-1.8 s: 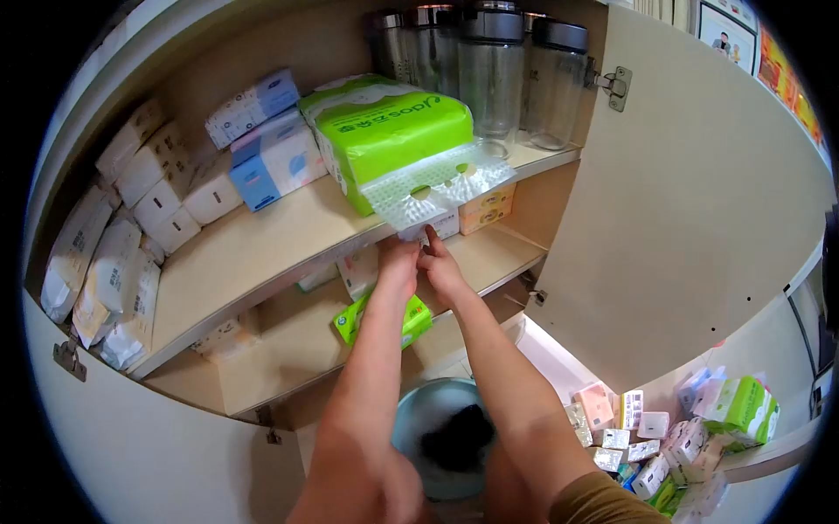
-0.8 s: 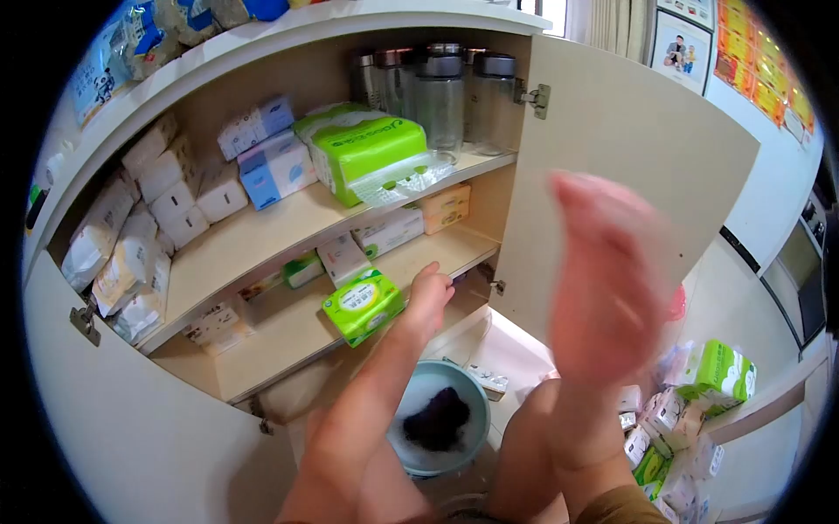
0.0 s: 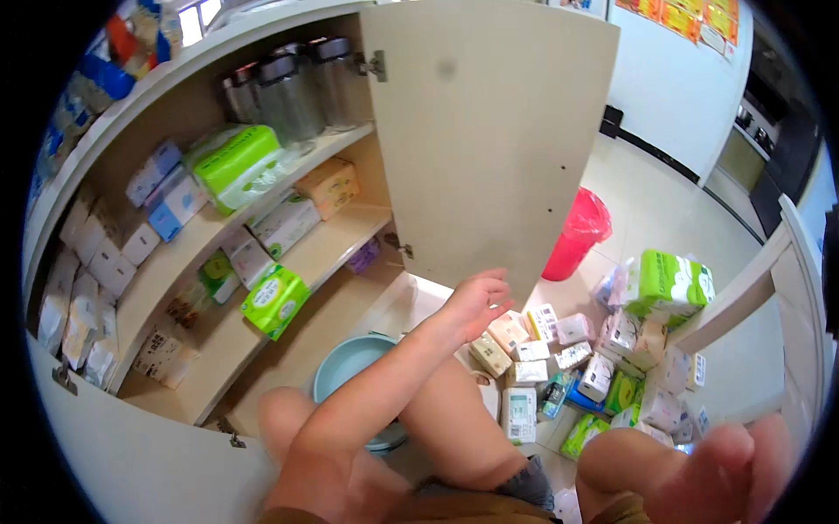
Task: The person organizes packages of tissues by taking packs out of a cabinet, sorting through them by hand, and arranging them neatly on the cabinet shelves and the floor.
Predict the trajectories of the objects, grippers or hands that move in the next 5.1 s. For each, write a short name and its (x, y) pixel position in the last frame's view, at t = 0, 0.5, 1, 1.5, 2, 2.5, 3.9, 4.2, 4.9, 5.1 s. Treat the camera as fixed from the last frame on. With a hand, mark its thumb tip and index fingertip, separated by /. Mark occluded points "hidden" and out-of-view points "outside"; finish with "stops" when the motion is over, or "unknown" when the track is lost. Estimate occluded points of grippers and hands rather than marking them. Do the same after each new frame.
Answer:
white tissue pack with green print: (520, 414) (520, 414) (521, 407) (518, 415) (507, 328) (387, 247) (278, 221) (278, 226) (283, 212) (286, 208)
left hand: (505, 282)/(505, 269) (526, 326)/(531, 324) (529, 334)/(531, 332) (520, 330)/(522, 327) (501, 304)/(493, 305) (376, 258)/(378, 249) (256, 225)/(253, 224) (259, 230)/(250, 225) (276, 234)/(260, 222) (285, 234)/(272, 223)

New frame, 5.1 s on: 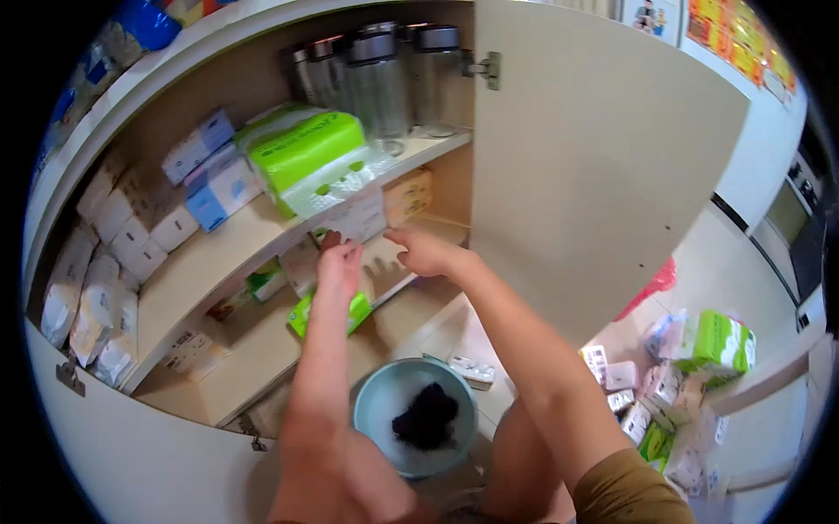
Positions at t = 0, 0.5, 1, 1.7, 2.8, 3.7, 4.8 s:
cream tissue pack with orange logo: (587, 418) (587, 418) (587, 418) (575, 418) (597, 416) (585, 362) (577, 358)
white tissue pack with black branch print: (582, 394) (582, 394) (582, 394) (582, 394) hidden hidden (580, 415)
left hand: (351, 242)/(333, 224) (474, 288)/(475, 258) (611, 343)/(615, 318) (638, 380)/(640, 377) (601, 381)/(585, 372) (581, 342)/(580, 352) (574, 350)/(567, 350)
right hand: (405, 253)/(387, 229) (492, 304)/(484, 279) (601, 363)/(619, 334) (577, 422)/(581, 402) (600, 429)/(620, 417) (582, 400)/(588, 374) (590, 423)/(593, 413)

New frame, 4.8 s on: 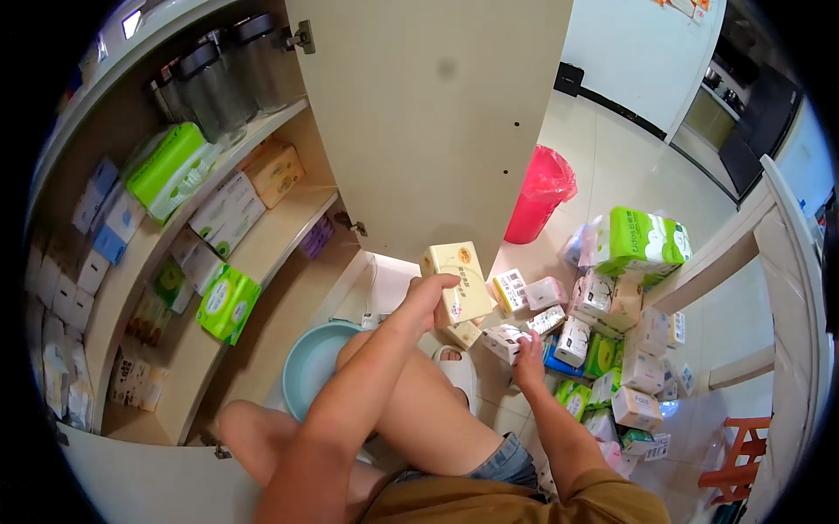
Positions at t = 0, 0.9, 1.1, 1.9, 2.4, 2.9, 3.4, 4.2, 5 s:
cream tissue pack with orange logo: (458, 282) (432, 268) (427, 253) (291, 316) (265, 289) (292, 291) (309, 337) (289, 351) (300, 337)
white tissue pack with black branch print: (505, 342) (502, 304) (494, 292) (291, 295) (287, 283) (323, 237) (341, 268) (302, 289) (283, 312)
left hand: (457, 275)/(456, 277) (434, 264)/(420, 261) (430, 252)/(412, 247) (280, 291)/(302, 280) (263, 279)/(276, 275) (279, 281)/(292, 280) (295, 324)/(310, 325) (278, 346)/(287, 345) (278, 336)/(279, 333)
right hand: (520, 349)/(519, 337) (515, 317)/(531, 317) (504, 307)/(527, 308) (349, 314)/(314, 273) (315, 276)/(315, 243) (346, 215)/(343, 229) (346, 255)/(353, 261) (306, 288)/(314, 289) (284, 300)/(282, 304)

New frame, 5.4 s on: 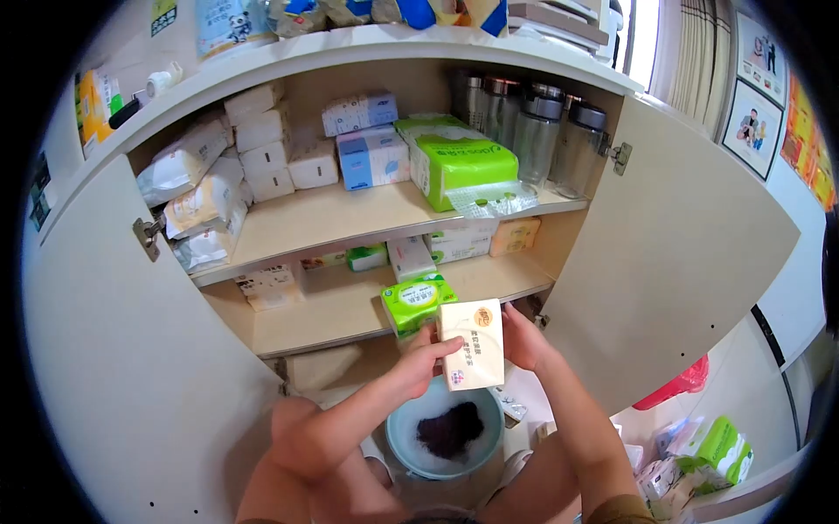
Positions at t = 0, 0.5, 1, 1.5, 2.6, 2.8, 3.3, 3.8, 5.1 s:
cream tissue pack with orange logo: (471, 345) (407, 294) (303, 207) (264, 216) (261, 209) stops
cream tissue pack with orange logo: (554, 440) (554, 440) (554, 440) (554, 440) (554, 440) (554, 440) (554, 440) (554, 440) (569, 373)
left hand: (461, 337)/(453, 324) (389, 296)/(370, 273) (274, 222)/(263, 206) (249, 247)/(224, 222) (294, 258)/(296, 225) (333, 256)/(342, 238) (528, 315)/(534, 307) (594, 404)/(602, 398) (566, 368)/(547, 334)
right hand: (504, 302)/(480, 312) (445, 337)/(455, 278) (323, 224)/(334, 194) (272, 236)/(295, 229) (307, 237)/(305, 216) (357, 259)/(352, 238) (543, 326)/(539, 312) (587, 431)/(590, 425) (585, 396)/(582, 380)

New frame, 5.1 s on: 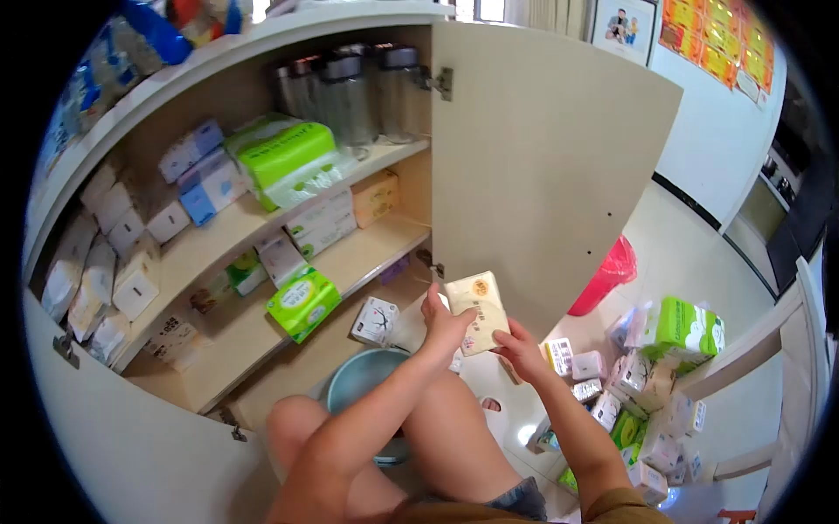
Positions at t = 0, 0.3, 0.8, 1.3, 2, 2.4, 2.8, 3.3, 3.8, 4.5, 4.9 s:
cream tissue pack with orange logo: (476, 312) (417, 275) (209, 242) (149, 200) (151, 195) (148, 200) (149, 193) (154, 197) stops
left hand: (464, 309)/(432, 283) (424, 268)/(400, 250) (192, 246)/(199, 229) (155, 277)/(156, 263) (159, 279)/(160, 262) (161, 279)/(162, 263) (160, 279)/(162, 262) (260, 253)/(270, 244) (433, 287)/(440, 283) (575, 325)/(578, 325) (575, 333)/(578, 329)
right hand: (498, 330)/(491, 315) (456, 292)/(445, 276) (250, 260)/(263, 210) (178, 179)/(177, 199) (159, 180)/(161, 186) (164, 199)/(160, 182) (159, 212)/(149, 195) (277, 245)/(267, 240) (477, 292)/(470, 286) (555, 409)/(553, 404) (568, 404)/(566, 397)

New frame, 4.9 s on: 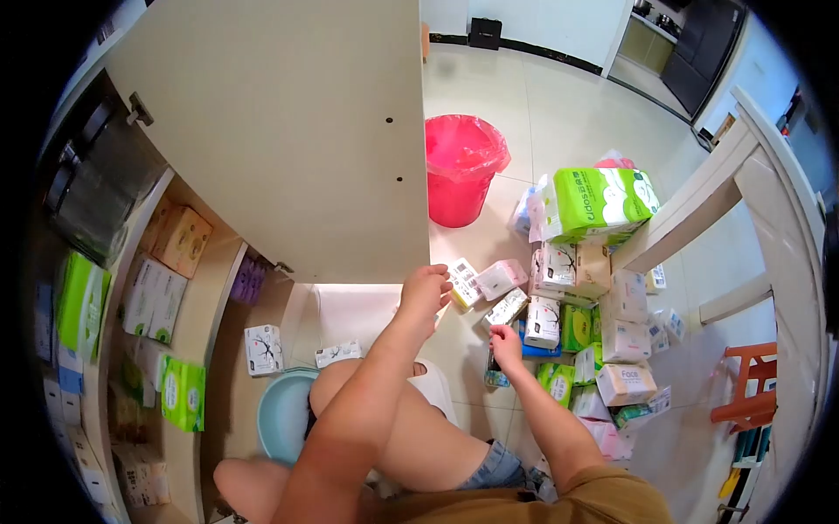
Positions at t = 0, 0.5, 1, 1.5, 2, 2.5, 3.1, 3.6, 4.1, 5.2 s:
peach tissue pack: (425, 310) (423, 302) (427, 311) (436, 318) (408, 311) (404, 306) (397, 312) (340, 323) (215, 358) (205, 331)
pale yellow tissue pack with barcode: (463, 283) (463, 283) (463, 283) (463, 283) (463, 283) (458, 278) (438, 331) (393, 327) (253, 349) (228, 277)
left hand: (446, 276)/(450, 266) (407, 285)/(403, 270) (398, 285)/(393, 271) (412, 288)/(401, 277) (397, 295)/(385, 290) (386, 290)/(389, 286) (363, 291)/(365, 291) (319, 295)/(340, 279) (199, 346)/(211, 319) (186, 339)/(196, 326)
right hand: (495, 332)/(491, 326) (427, 315)/(432, 296) (431, 319)/(437, 311) (459, 312)/(425, 318) (450, 308)/(455, 298) (461, 301)/(474, 275) (452, 316)/(435, 321) (431, 305)/(396, 312) (274, 317)/(269, 304) (238, 254)/(250, 235)

